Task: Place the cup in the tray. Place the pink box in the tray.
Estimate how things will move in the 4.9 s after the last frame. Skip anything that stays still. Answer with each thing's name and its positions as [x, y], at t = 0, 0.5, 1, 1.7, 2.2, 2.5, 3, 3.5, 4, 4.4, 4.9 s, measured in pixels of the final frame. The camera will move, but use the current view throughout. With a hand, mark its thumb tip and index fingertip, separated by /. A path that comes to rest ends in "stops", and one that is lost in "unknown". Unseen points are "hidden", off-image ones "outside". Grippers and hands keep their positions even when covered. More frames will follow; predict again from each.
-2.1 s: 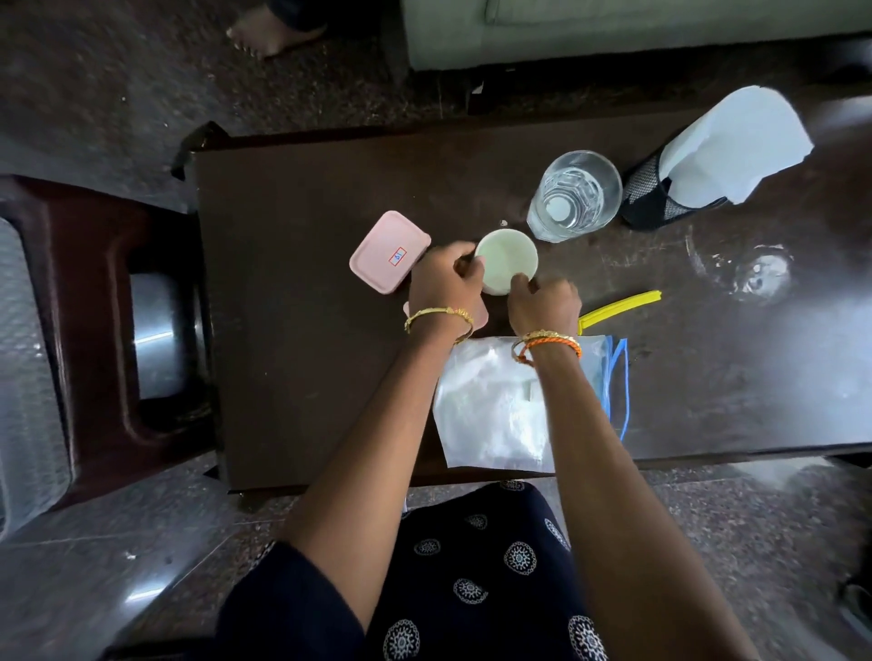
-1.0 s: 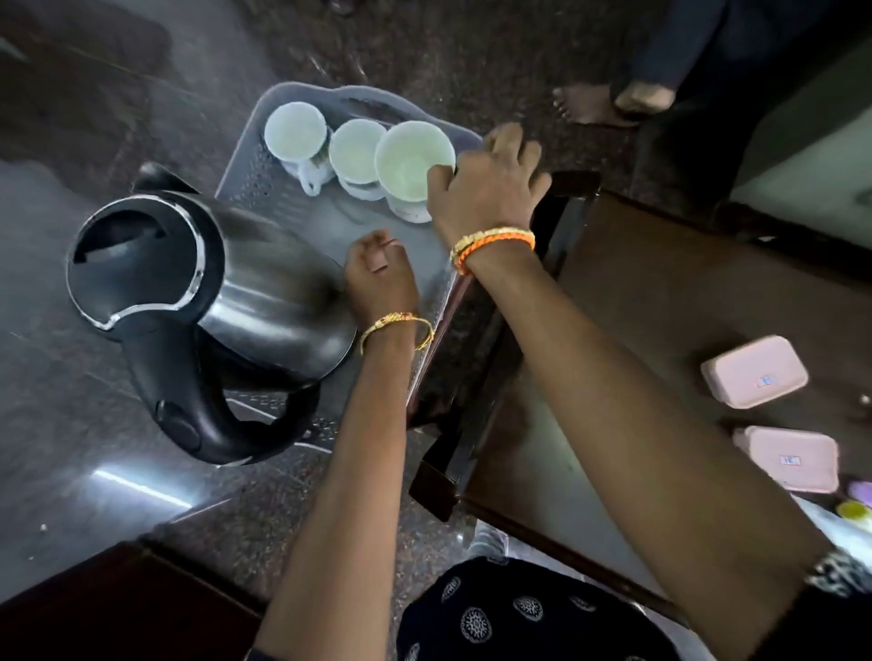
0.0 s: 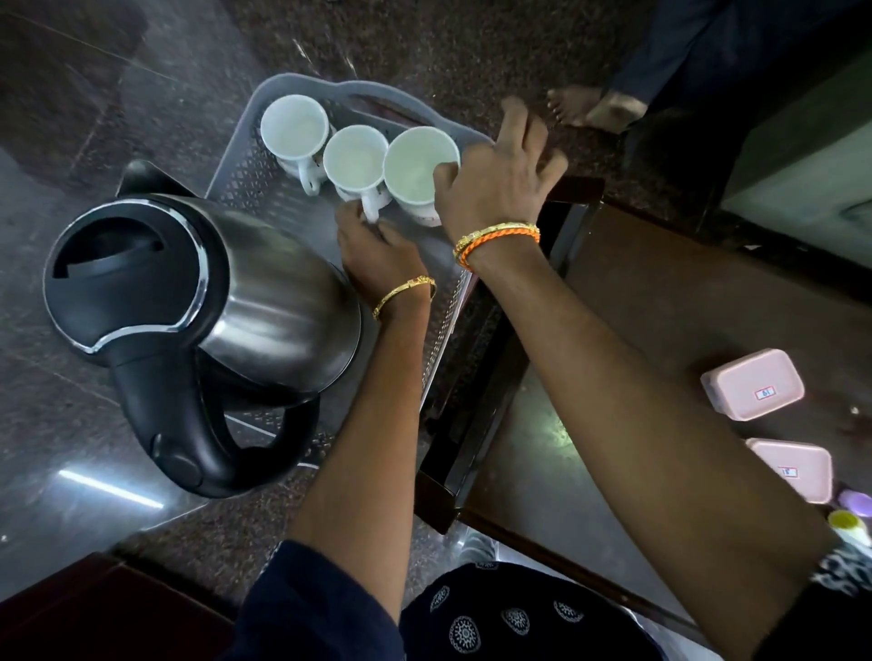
pink lidded box: [755, 384] [755, 384] [755, 384] [751, 382] [739, 372] [668, 374] [440, 342] [382, 354] [382, 333] [424, 263] [425, 259]
pink lidded box: [793, 469] [793, 469] [793, 469] [759, 461] [760, 455] [738, 420] [521, 254] [424, 267] [429, 263] [423, 269] [416, 277]
left hand: [373, 226]/[361, 209] [390, 232]/[358, 205] [615, 386]/[614, 371] [725, 379]/[682, 381] [708, 378]/[679, 380] [628, 376]/[607, 387] [398, 373]/[404, 387] [346, 379]/[351, 394] [344, 365]/[345, 380] [405, 291]/[410, 316] [491, 326]/[448, 314]
right hand: [455, 162]/[469, 164] [457, 164]/[475, 174] [685, 386]/[671, 383] [817, 485]/[811, 471] [835, 482]/[826, 468] [815, 445]/[805, 432] [586, 258]/[581, 243] [459, 236]/[458, 218] [472, 252]/[463, 236] [548, 301]/[534, 287] [596, 339]/[584, 332]

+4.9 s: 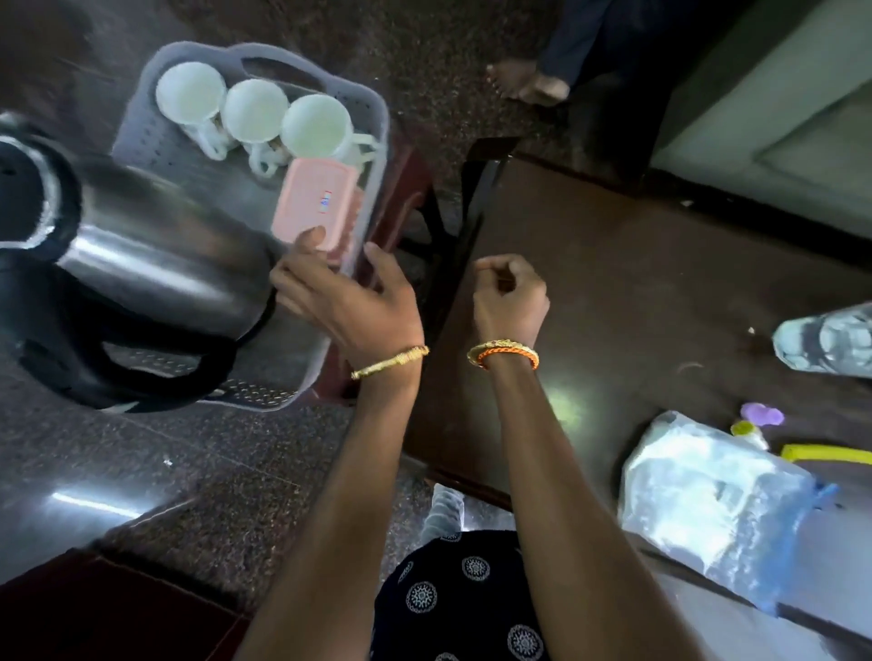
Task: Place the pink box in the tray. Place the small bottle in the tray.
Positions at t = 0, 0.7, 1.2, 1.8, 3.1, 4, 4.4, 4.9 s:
small purple bottle: [762, 414] [762, 414] [769, 406] [843, 415] [314, 276] [321, 288] stops
small white and yellow bottle: [749, 435] [749, 435] [762, 441] [769, 422] [284, 319] [309, 317] [312, 316] [317, 315]
plastic bag with blue zip: [717, 507] [717, 507] [717, 507] [717, 507] [717, 507] [717, 507] [717, 507] [742, 535]
left hand: [370, 254]/[330, 246] [727, 435]/[724, 426] [766, 437]/[762, 420] [762, 429]/[774, 418] [286, 318]/[278, 299] [292, 317]/[304, 304] [329, 299]/[334, 294] [621, 427]/[614, 425]
right hand: [490, 273]/[476, 265] [801, 456]/[801, 438] [778, 422]/[768, 394] [842, 422]/[842, 403] [309, 275]/[314, 265] [318, 274]/[301, 251] [416, 284]/[412, 282] [746, 490]/[765, 497]

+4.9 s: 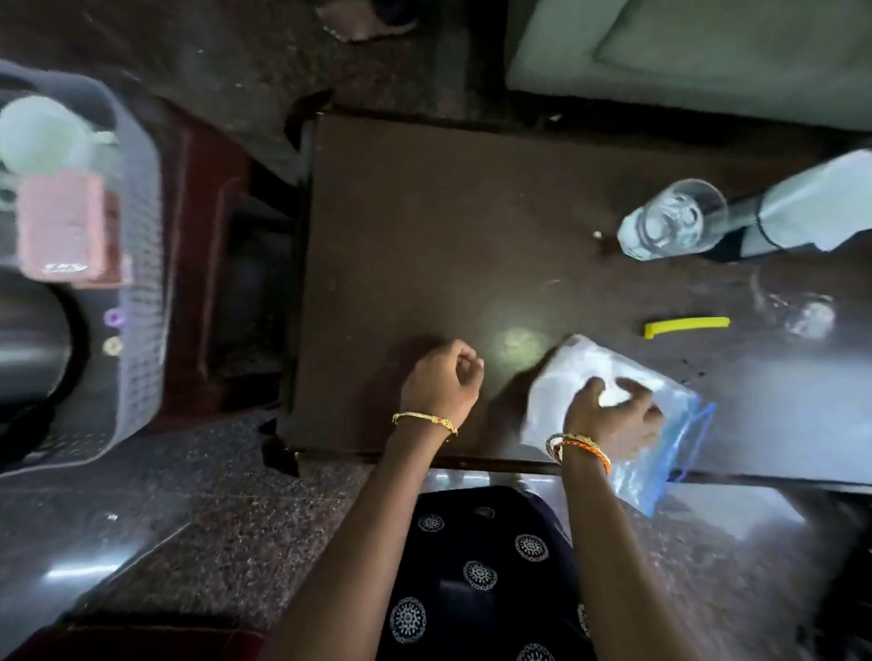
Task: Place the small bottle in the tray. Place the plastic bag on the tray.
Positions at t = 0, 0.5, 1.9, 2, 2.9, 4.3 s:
plastic bag with blue zip: [613, 423] [571, 394] [415, 362] [406, 361] [47, 125] outside
left hand: [480, 361]/[477, 360] [520, 380]/[492, 368] [371, 325]/[372, 311] [378, 357]/[355, 325] outside outside
right hand: [604, 384]/[624, 384] [639, 407]/[654, 417] [469, 350]/[469, 333] [445, 343]/[452, 334] [25, 89]/[35, 88] [78, 90]/[105, 129]

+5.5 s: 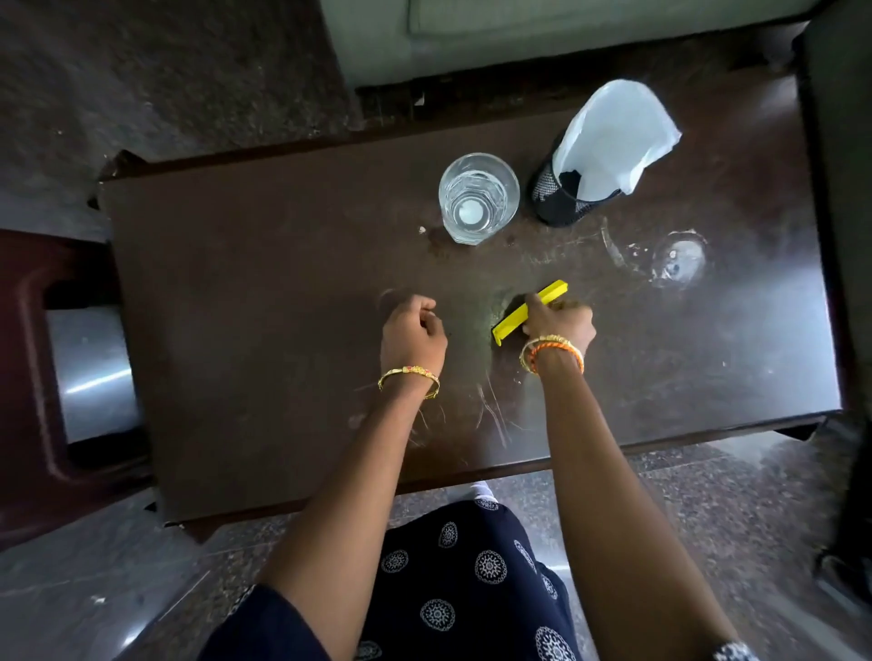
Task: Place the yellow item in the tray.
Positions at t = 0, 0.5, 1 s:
yellow sealing clip: [529, 311] [386, 348] outside
left hand: [426, 313]/[434, 304] [259, 383]/[271, 370] outside
right hand: [533, 300]/[531, 321] [350, 354]/[375, 330] outside

